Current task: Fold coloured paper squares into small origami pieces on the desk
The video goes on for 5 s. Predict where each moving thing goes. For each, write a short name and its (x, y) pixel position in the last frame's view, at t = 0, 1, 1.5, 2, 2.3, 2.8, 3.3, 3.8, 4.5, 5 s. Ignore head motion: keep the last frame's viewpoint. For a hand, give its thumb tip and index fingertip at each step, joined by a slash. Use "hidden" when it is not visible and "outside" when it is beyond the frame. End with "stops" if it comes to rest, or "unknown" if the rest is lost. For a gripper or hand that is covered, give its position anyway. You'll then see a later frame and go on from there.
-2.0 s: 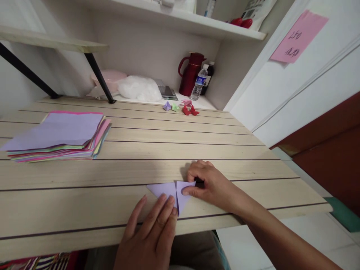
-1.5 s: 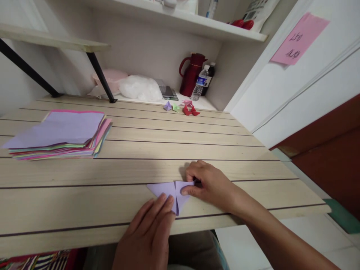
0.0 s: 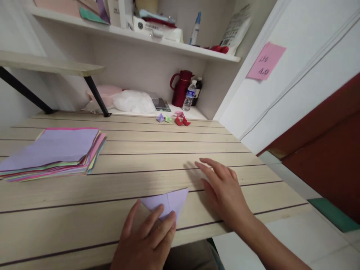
folded lavender origami paper: (168, 205) (167, 203) (164, 227) (159, 153) (154, 140) (152, 149) (152, 154) (161, 147) (163, 149) (163, 150)
right hand: (204, 182)/(193, 167) outside/(173, 216) (181, 246)/(171, 236) (169, 149)/(177, 158) (162, 136)/(169, 144) (160, 144)/(167, 150) (165, 137)/(163, 151) (166, 139)/(167, 148) stops

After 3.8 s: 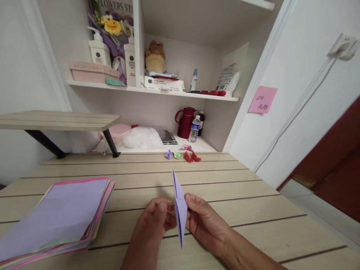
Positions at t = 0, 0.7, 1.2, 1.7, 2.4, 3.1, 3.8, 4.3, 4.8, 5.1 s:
folded lavender origami paper: (180, 207) (183, 210) (183, 211) (177, 207) (181, 211) (186, 215) (185, 219) (186, 220) (203, 238) (165, 209)
left hand: (163, 202)/(171, 206) (181, 218)/(182, 215) (180, 214)/(182, 214) (177, 208)/(174, 206) (177, 220)/(180, 221) (184, 218)/(180, 211) (184, 216)/(179, 212) (187, 220)/(179, 213) (186, 220)/(180, 213) (160, 197)/(165, 200)
right hand: (185, 197)/(186, 206) (185, 198)/(186, 205) (185, 198)/(186, 207) (182, 199)/(179, 201) (187, 202)/(180, 201) (187, 198)/(185, 206) (188, 200)/(184, 209) (187, 202)/(184, 209) (183, 207)/(186, 236) (193, 191)/(175, 207)

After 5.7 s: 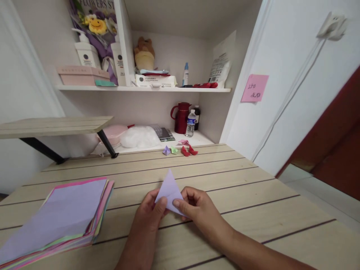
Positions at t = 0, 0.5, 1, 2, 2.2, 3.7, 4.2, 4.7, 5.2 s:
folded lavender origami paper: (170, 195) (169, 203) (172, 206) (176, 214) (176, 213) (183, 212) (185, 201) (189, 207) (182, 210)
left hand: (166, 196)/(166, 193) (167, 198)/(168, 206) (169, 197)/(176, 196) (169, 199)/(173, 212) (168, 199)/(172, 215) (174, 198)/(171, 214) (175, 200)/(172, 195) (180, 211)/(186, 214) (181, 208)/(184, 216)
right hand: (172, 201)/(184, 209) (187, 199)/(183, 206) (184, 200)/(178, 182) (182, 204)/(175, 193) (182, 204)/(177, 194) (181, 209)/(178, 192) (181, 201)/(189, 199) (182, 208)/(187, 202) (187, 206)/(181, 198)

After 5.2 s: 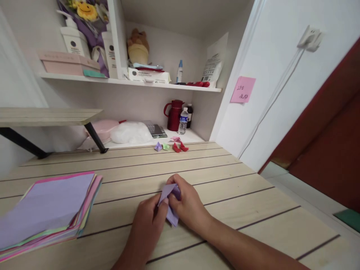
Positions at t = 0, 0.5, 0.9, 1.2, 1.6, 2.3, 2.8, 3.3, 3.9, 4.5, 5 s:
folded lavender origami paper: (170, 202) (168, 215) (170, 218) (169, 219) (170, 219) (172, 217) (171, 218) (170, 214) (169, 213) (169, 213) (167, 215)
left hand: (169, 200)/(172, 208) (157, 208)/(159, 203) (152, 222)/(163, 210) (150, 224)/(162, 213) (149, 223)/(166, 203) (145, 228)/(164, 205) (151, 228)/(163, 206) (148, 227)/(163, 206) (145, 223)/(162, 207) (153, 219)/(162, 206) (152, 222)/(162, 207)
right hand: (175, 198)/(170, 191) (172, 205)/(168, 202) (182, 209)/(167, 192) (182, 209)/(170, 210) (180, 209)/(171, 211) (188, 202)/(168, 197) (183, 200)/(163, 198) (184, 200)/(161, 197) (186, 195)/(172, 193) (181, 208)/(173, 206) (175, 209)/(172, 212)

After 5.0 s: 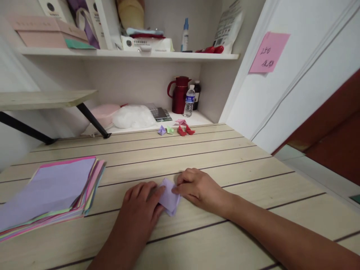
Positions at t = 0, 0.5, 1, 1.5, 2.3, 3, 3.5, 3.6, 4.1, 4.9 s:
folded lavender origami paper: (169, 197) (172, 198) (167, 198) (165, 198) (174, 196) (169, 204) stops
left hand: (155, 203)/(164, 189) (156, 205)/(168, 196) (148, 206)/(153, 187) (136, 212)/(150, 208) (172, 231)/(177, 196) (162, 222)/(166, 212) (163, 221)/(169, 209) (163, 222)/(171, 206) (164, 221)/(170, 208) (165, 222)/(173, 200)
right hand: (177, 193)/(174, 195) (191, 181)/(179, 181) (179, 203)/(171, 203) (181, 202)/(170, 204) (189, 181)/(182, 180) (180, 198)/(172, 196) (180, 208)/(172, 199) (180, 206)/(173, 198) (179, 200)/(172, 197) (179, 204)/(173, 199)

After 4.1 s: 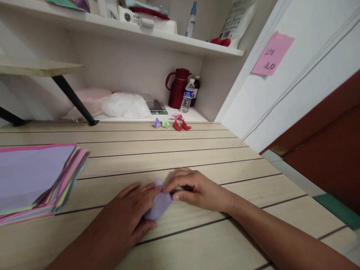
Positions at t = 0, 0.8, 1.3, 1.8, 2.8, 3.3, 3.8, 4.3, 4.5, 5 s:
left hand: (153, 220)/(159, 206) (153, 221)/(164, 197) (153, 221)/(162, 201) (153, 222)/(163, 201) (153, 225)/(162, 204) (153, 223)/(159, 208) (150, 220)/(156, 209) (151, 220)/(157, 208) (151, 220)/(162, 200) (157, 233)/(166, 208)
right hand: (172, 199)/(164, 195) (170, 202)/(165, 197) (170, 202)/(165, 199) (171, 198)/(165, 198) (171, 201)/(162, 200) (171, 201)/(162, 200) (168, 201)/(164, 201) (170, 198)/(167, 203) (171, 196)/(170, 204) (184, 192)/(170, 196)

